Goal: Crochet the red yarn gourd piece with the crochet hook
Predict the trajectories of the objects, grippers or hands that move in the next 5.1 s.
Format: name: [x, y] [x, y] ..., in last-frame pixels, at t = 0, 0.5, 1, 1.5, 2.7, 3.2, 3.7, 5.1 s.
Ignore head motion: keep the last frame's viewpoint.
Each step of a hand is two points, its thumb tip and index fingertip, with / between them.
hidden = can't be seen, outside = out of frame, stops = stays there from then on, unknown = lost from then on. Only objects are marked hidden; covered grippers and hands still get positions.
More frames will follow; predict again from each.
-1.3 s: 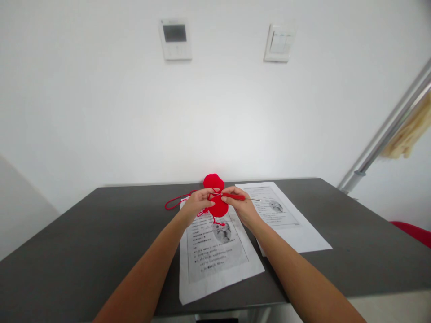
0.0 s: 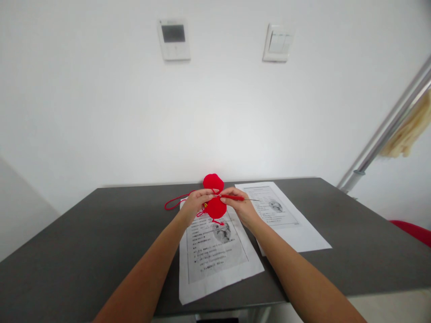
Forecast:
right hand: [221, 200]/[223, 195] [219, 201]/[220, 196] [220, 201]/[221, 196] [220, 201]/[222, 198] [215, 205]/[213, 206] [215, 205]/[214, 213] [215, 203]/[220, 213] [220, 194]/[220, 194]

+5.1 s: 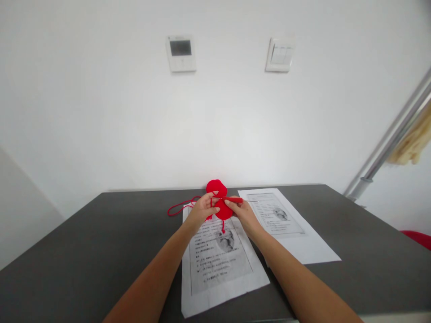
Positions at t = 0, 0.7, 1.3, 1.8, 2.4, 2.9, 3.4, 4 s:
red-handled crochet hook: [234, 200] [234, 201] [234, 203] [228, 206] [243, 200] [213, 226] stops
red crocheted gourd piece: [224, 209] [222, 212] [220, 214] [221, 209] [208, 206] [209, 205] [225, 204] [226, 205]
left hand: [221, 211]/[220, 193] [222, 211]/[222, 200] [222, 209]/[220, 209] [218, 207]/[218, 211] [208, 202]/[205, 208] [209, 198]/[207, 204] [214, 197]/[214, 203] [200, 197]/[201, 191]
right hand: [224, 201]/[224, 202] [227, 199]/[224, 203] [229, 197]/[226, 203] [231, 197]/[230, 208] [241, 191]/[236, 198] [232, 212]/[219, 206] [226, 203]/[229, 207] [229, 201]/[229, 204]

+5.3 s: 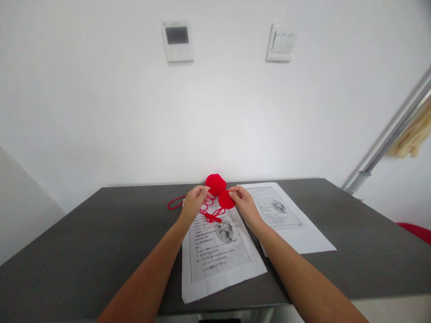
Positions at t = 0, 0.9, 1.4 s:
red crocheted gourd piece: [226, 199] [216, 195] [217, 196]
left hand: [208, 188]/[210, 190] [216, 193]/[214, 196] [218, 194]/[215, 197]
right hand: [229, 192]/[229, 193] [226, 194]/[226, 201] [223, 197]/[228, 205]

